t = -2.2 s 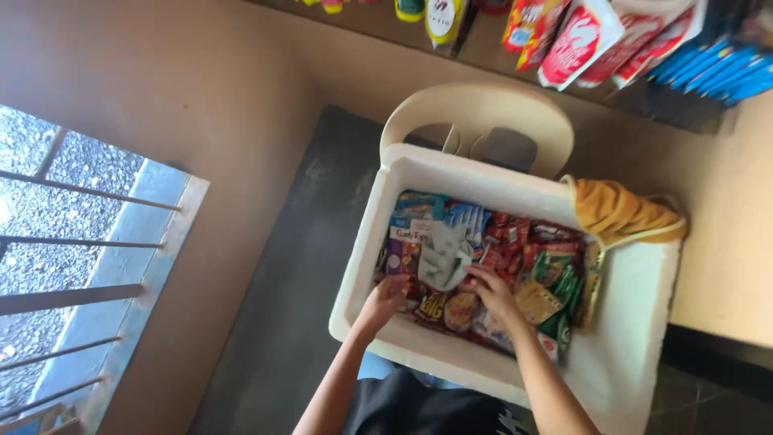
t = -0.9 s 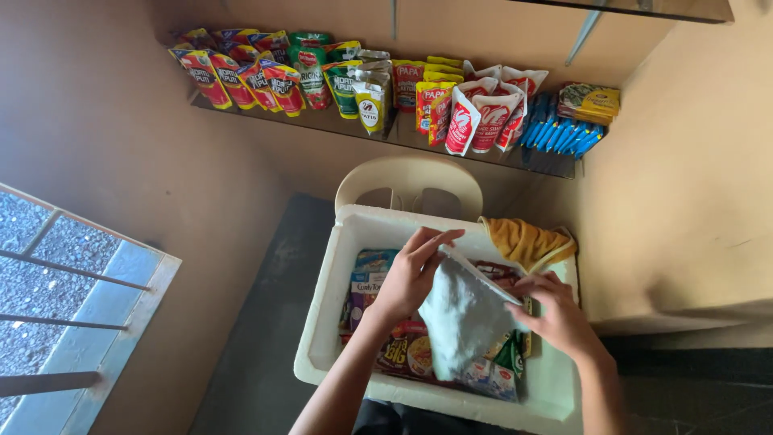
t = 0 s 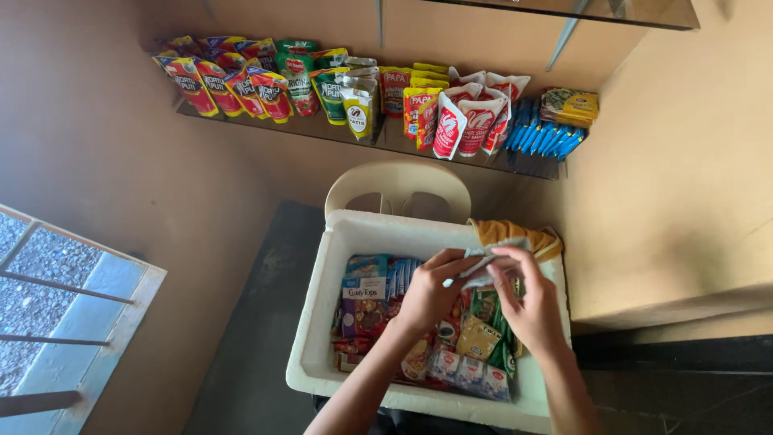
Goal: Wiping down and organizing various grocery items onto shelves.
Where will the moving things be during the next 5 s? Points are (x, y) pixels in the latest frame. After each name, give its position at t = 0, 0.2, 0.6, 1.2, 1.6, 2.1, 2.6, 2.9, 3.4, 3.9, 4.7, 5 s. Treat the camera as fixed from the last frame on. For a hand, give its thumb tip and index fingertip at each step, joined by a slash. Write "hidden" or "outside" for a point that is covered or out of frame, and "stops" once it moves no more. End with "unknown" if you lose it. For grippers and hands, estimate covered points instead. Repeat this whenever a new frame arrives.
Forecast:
pale blue cleaning cloth: (487, 265) (459, 310) (489, 273) (425, 341) (441, 360) (478, 360) (470, 348) (447, 336) (407, 267) (383, 227) (299, 251) (320, 270)
strip of blue Nestea sachets: (402, 277) (402, 277) (402, 277) (402, 277) (402, 277) (402, 277) (413, 265) (404, 261) (342, 279) (273, 265) (203, 260) (220, 257)
left hand: (472, 281)/(476, 255) (467, 290)/(476, 273) (397, 271)/(397, 260) (399, 307)/(432, 295) (400, 321)/(428, 323) (401, 331)/(406, 302) (413, 304)/(410, 278) (423, 311)/(416, 287) (338, 299)/(329, 272) (276, 302)/(296, 283) (239, 232)/(280, 234) (265, 241)/(283, 249)
right hand: (489, 268)/(493, 250) (466, 305)/(473, 251) (492, 272)/(508, 287) (436, 312)/(454, 274) (452, 338)/(436, 343) (494, 338)/(486, 338) (486, 325)/(477, 329) (464, 306)/(446, 308) (380, 270)/(385, 255) (361, 216)/(365, 213) (260, 282)/(264, 247) (283, 300)/(292, 267)

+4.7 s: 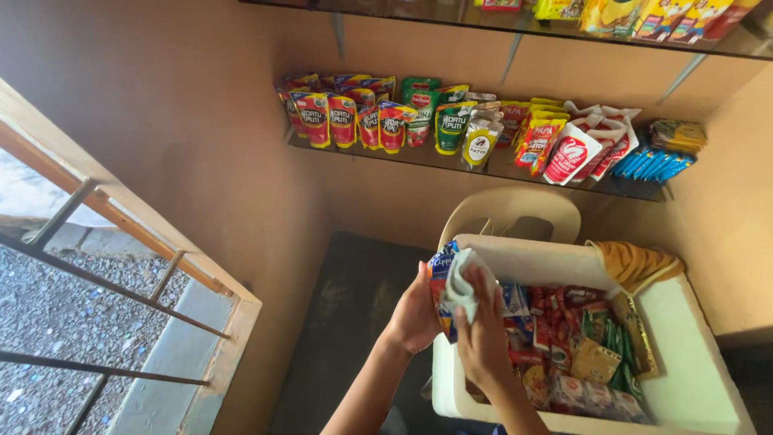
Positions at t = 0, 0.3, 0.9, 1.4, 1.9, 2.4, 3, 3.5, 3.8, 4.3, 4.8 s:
pale blue cleaning cloth: (466, 282) (478, 301) (514, 352) (543, 325) (474, 272) (502, 311) (531, 362) (482, 297) (461, 306) (513, 308) (527, 325)
strip of blue Nestea sachets: (442, 288) (449, 286) (474, 330) (465, 266) (448, 280) (457, 299) (482, 329) (498, 266) (481, 262) (476, 294) (462, 293)
left hand: (419, 261)/(461, 264) (437, 271)/(456, 279) (454, 265)/(492, 282) (466, 246)/(486, 234) (426, 252)/(474, 248) (453, 281)/(462, 275) (484, 274)/(509, 278) (449, 254)/(492, 267) (438, 264)/(474, 275) (452, 268)/(479, 274) (456, 247)/(485, 244)
right hand: (455, 312)/(461, 277) (467, 331)/(472, 297) (487, 352)/(498, 326) (562, 325)/(566, 308) (458, 292)/(468, 255) (513, 294)/(495, 287) (521, 355)/(525, 342) (457, 324)/(472, 284) (436, 326)/(455, 286) (498, 298)/(494, 291) (536, 318)/(543, 303)

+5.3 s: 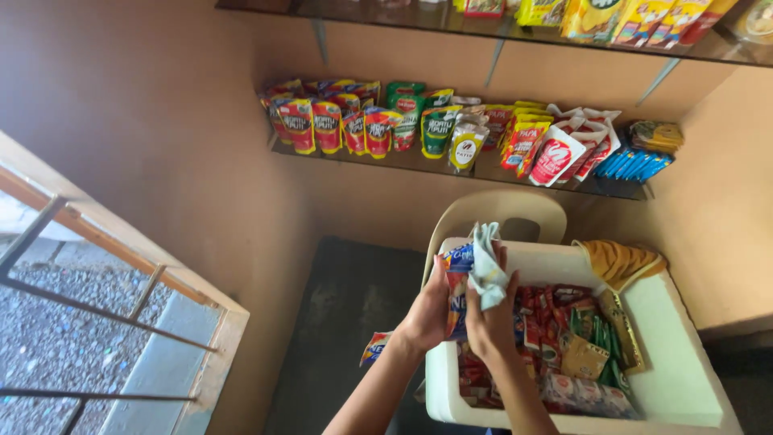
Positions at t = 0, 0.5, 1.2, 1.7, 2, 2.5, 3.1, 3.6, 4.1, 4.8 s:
pale blue cleaning cloth: (487, 266) (509, 312) (578, 337) (503, 293) (508, 301) (486, 324) (497, 285) (503, 309) (500, 321) (447, 267)
strip of blue Nestea sachets: (455, 288) (466, 293) (496, 274) (479, 279) (464, 292) (444, 317) (468, 283) (454, 289) (452, 315) (451, 227)
left hand: (438, 254)/(483, 258) (440, 253)/(483, 263) (494, 258)/(508, 264) (465, 270)/(505, 280) (438, 253)/(480, 262) (436, 256)/(467, 270) (445, 261)/(482, 261) (414, 251)/(458, 249) (435, 248)/(475, 264) (405, 235)/(449, 241)
right hand: (465, 283)/(483, 248) (529, 291)/(514, 289) (593, 340)/(590, 329) (487, 306)/(490, 288) (499, 302)/(499, 281) (454, 342)/(456, 327) (481, 298)/(488, 275) (504, 307)/(504, 289) (466, 324)/(465, 306) (427, 302)/(444, 258)

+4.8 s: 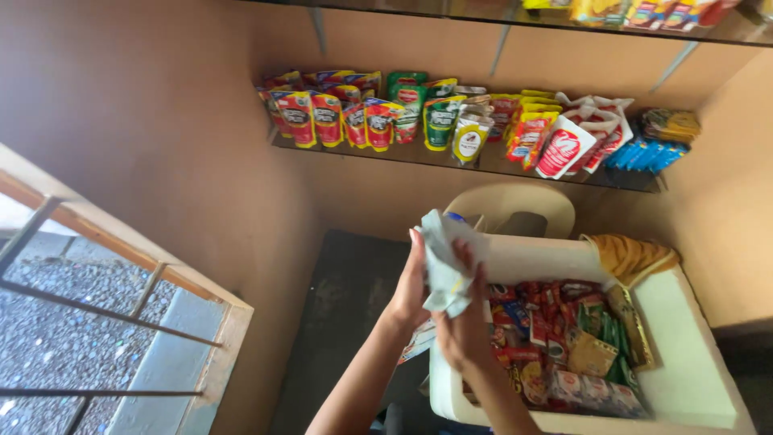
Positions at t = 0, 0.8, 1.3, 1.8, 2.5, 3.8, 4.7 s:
pale blue cleaning cloth: (448, 262) (468, 279) (505, 291) (433, 248) (446, 287) (451, 295) (481, 280)
strip of blue Nestea sachets: (454, 221) (423, 279) (426, 261) (396, 256) (405, 299) (406, 269) (402, 262)
left hand: (406, 228)/(452, 235) (385, 228)/(437, 239) (413, 244)/(426, 225) (392, 256)/(430, 242) (355, 248)/(412, 254) (391, 262)/(412, 257) (386, 246)/(420, 237)
right hand: (427, 297)/(445, 253) (436, 302)/(441, 273) (507, 294)/(513, 275) (423, 280)/(425, 244) (422, 316)/(426, 294) (471, 271)/(451, 266) (470, 292)/(470, 282)

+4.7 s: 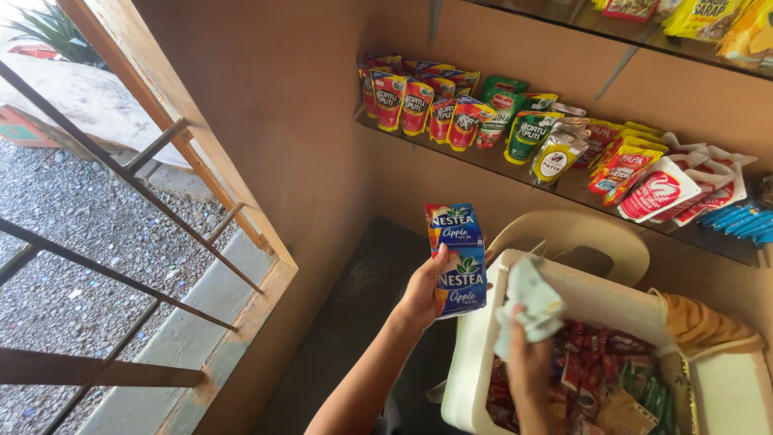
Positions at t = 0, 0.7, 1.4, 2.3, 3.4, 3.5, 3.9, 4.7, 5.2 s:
pale blue cleaning cloth: (529, 304) (476, 272) (506, 278) (477, 272) (505, 287) (505, 290) (474, 299) (513, 317) (539, 277)
strip of blue Nestea sachets: (458, 263) (468, 242) (457, 267) (437, 349) (454, 290) (456, 283) (447, 243) (467, 270) (467, 287)
left hand: (446, 244)/(481, 244) (442, 261)/(478, 268) (457, 262)/(454, 230) (456, 253)/(486, 247) (446, 269)/(471, 268) (463, 283)/(471, 278) (448, 253)/(481, 264) (426, 211)/(472, 217) (451, 260)/(478, 264)
right hand: (516, 313)/(516, 303) (460, 291)/(475, 254) (554, 267)/(524, 251) (473, 288)/(499, 250) (472, 290)/(480, 273) (478, 290)/(485, 277) (448, 315)/(467, 277) (495, 314)/(491, 300) (539, 280)/(549, 269)

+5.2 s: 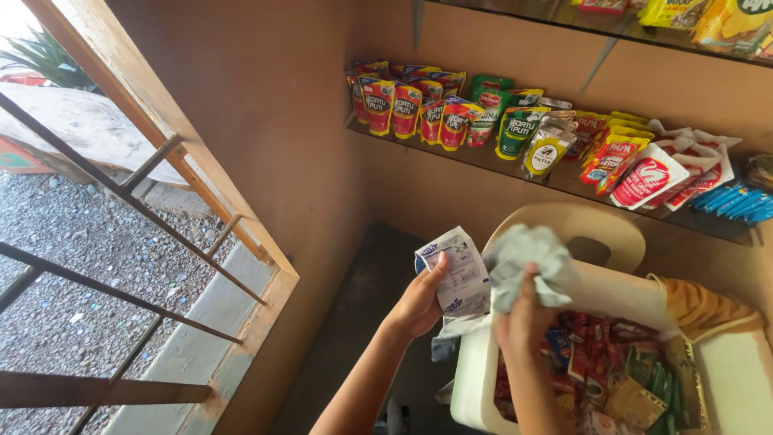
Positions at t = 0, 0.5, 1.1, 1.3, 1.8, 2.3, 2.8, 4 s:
pale blue cleaning cloth: (529, 266) (488, 292) (502, 288) (504, 292) (548, 265) (488, 289) (492, 321) (475, 301)
strip of blue Nestea sachets: (459, 280) (452, 270) (448, 260) (447, 266) (455, 302) (443, 277) (455, 273) (440, 286)
left hand: (441, 254)/(469, 257) (440, 247)/(481, 255) (414, 229)/(452, 219) (383, 211)/(437, 211) (433, 274)/(463, 282) (408, 247)/(461, 252) (398, 230)/(452, 234) (398, 248)/(449, 253)
right hand: (529, 268)/(539, 257) (449, 319)/(462, 280) (480, 300)/(494, 275) (476, 298)/(475, 284) (531, 276)/(533, 265) (470, 308)/(491, 269) (495, 310)/(488, 301) (456, 319)/(459, 290)

